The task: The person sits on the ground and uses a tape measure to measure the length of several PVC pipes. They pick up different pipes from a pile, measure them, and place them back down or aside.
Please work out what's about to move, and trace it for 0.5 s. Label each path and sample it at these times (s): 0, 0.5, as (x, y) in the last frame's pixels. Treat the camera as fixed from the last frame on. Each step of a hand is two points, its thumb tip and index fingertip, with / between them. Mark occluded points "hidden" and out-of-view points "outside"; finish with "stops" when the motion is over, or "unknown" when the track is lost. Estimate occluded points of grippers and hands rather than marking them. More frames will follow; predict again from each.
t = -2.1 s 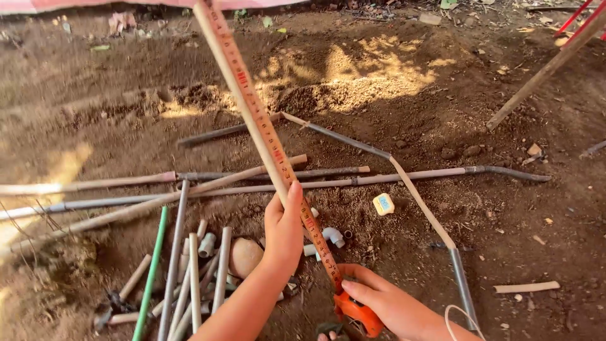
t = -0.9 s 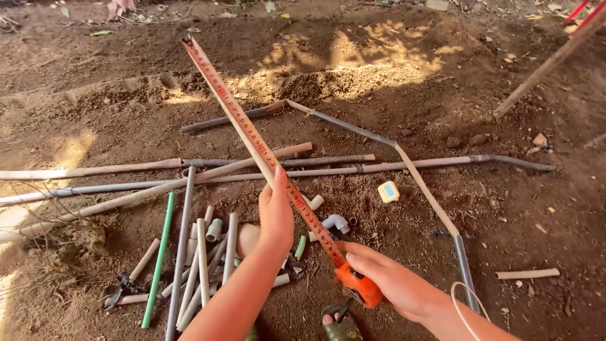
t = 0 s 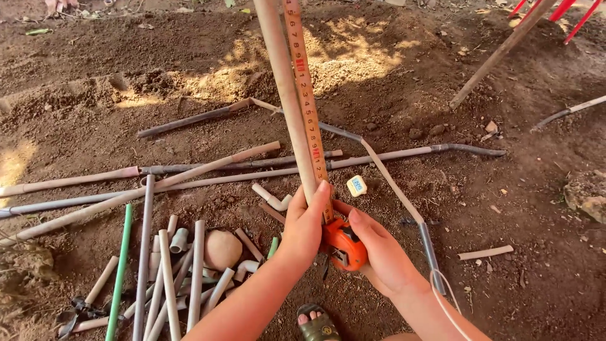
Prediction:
long beige PVC pipe: (288, 99) (273, 99)
right hand: (351, 212)/(333, 204) (330, 226)/(320, 208)

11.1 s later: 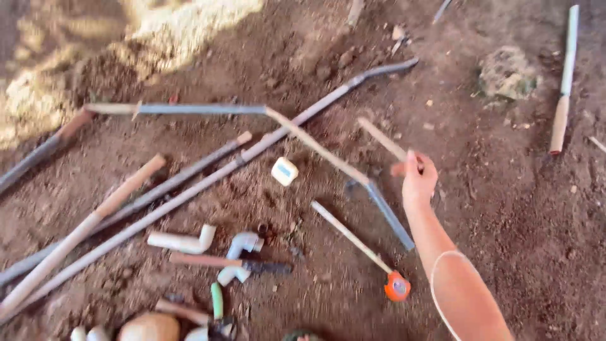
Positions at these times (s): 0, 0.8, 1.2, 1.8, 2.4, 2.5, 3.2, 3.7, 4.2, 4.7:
short tan PVC pipe: (388, 144) (199, 323) outside outside outside outside outside outside outside hidden
left hand: (166, 319)/(181, 320) outside outside outside outside outside outside outside outside outside
right hand: (412, 154)/(411, 153) (209, 288)/(210, 293) outside outside outside outside outside outside outside outside

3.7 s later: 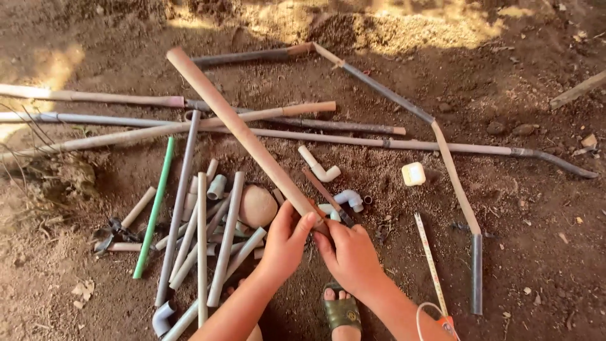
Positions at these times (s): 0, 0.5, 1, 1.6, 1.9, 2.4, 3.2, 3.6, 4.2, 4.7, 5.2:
long beige PVC pipe: (243, 135) (261, 141) (257, 158) (251, 172) (245, 174) (255, 173) (212, 128) (214, 123) (238, 117) (246, 134) (259, 155)
short tan PVC pipe: (323, 228) (325, 233) hidden hidden hidden (335, 286) (319, 238) hidden hidden hidden hidden
left hand: (314, 212)/(316, 210) (315, 214)/(316, 214) (304, 221)/(303, 224) (296, 221)/(293, 232) (293, 219)/(284, 225) (290, 212)/(282, 219) (266, 173)/(265, 179) (273, 177)/(271, 185) (290, 183)/(284, 192) (297, 192)/(296, 201) (307, 207)/(308, 212)
right hand: (316, 235)/(318, 237) (316, 236)/(314, 239) (306, 242)/(303, 248) (300, 240)/(302, 258) (294, 239)/(303, 252) (294, 229)/(297, 250) (273, 193)/(274, 202) (279, 198)/(279, 194) (292, 202)/(292, 207) (300, 213)/(302, 220) (308, 230)/(312, 234)

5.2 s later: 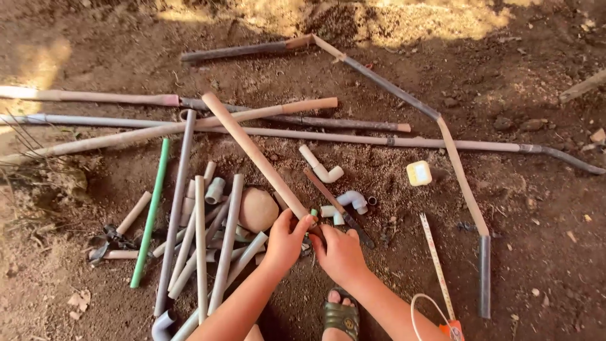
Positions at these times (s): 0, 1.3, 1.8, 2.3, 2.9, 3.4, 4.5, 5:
long beige PVC pipe: (258, 159) (290, 147) (269, 157) (254, 168) (242, 150) (226, 143) (224, 199) (242, 202)
short tan PVC pipe: hidden (350, 277) (359, 295) (322, 242) (333, 212) (337, 214) (388, 259) (401, 227)
left hand: (310, 214)/(311, 219) (322, 209)/(328, 206) (316, 221)/(321, 218) (314, 229)/(317, 225) (309, 207)/(308, 210) (316, 206)/(310, 203) (254, 241)/(258, 251) (260, 249)/(264, 258)
right hand: (311, 237)/(316, 240) (331, 220)/(321, 239) (320, 235)/(317, 248) (317, 248)/(314, 248) (320, 224)/(322, 218) (324, 222)/(323, 213) (417, 281)/(413, 281) (413, 259)/(411, 260)

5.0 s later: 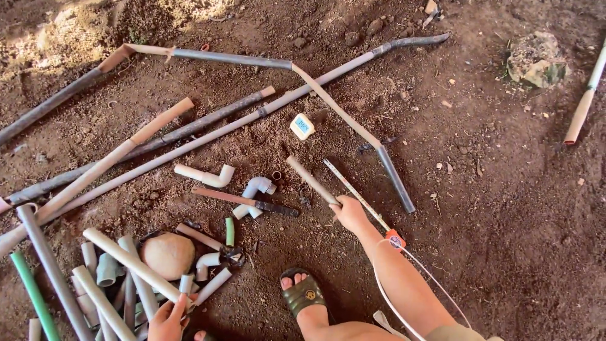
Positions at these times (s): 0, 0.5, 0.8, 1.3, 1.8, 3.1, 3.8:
long beige PVC pipe: (135, 267) (182, 252) (188, 267) (159, 276) (176, 281) (167, 283) (99, 310)
short tan PVC pipe: (314, 184) (307, 197) stops
rusty saw blade with black handle: (245, 202) (245, 202) (245, 202) (245, 202) (245, 202) (241, 204) (229, 224)
left hand: (185, 296)/(196, 300) (201, 295)/(208, 294) (198, 299)/(209, 298) (136, 311)/(147, 312) (137, 312)/(147, 304) outside outside
right hand: (333, 208)/(333, 209) (349, 219)/(348, 218) (376, 220)/(386, 224) (391, 235)/(390, 233) (378, 229)/(387, 224) (279, 217)/(284, 208) (269, 242)/(276, 241)

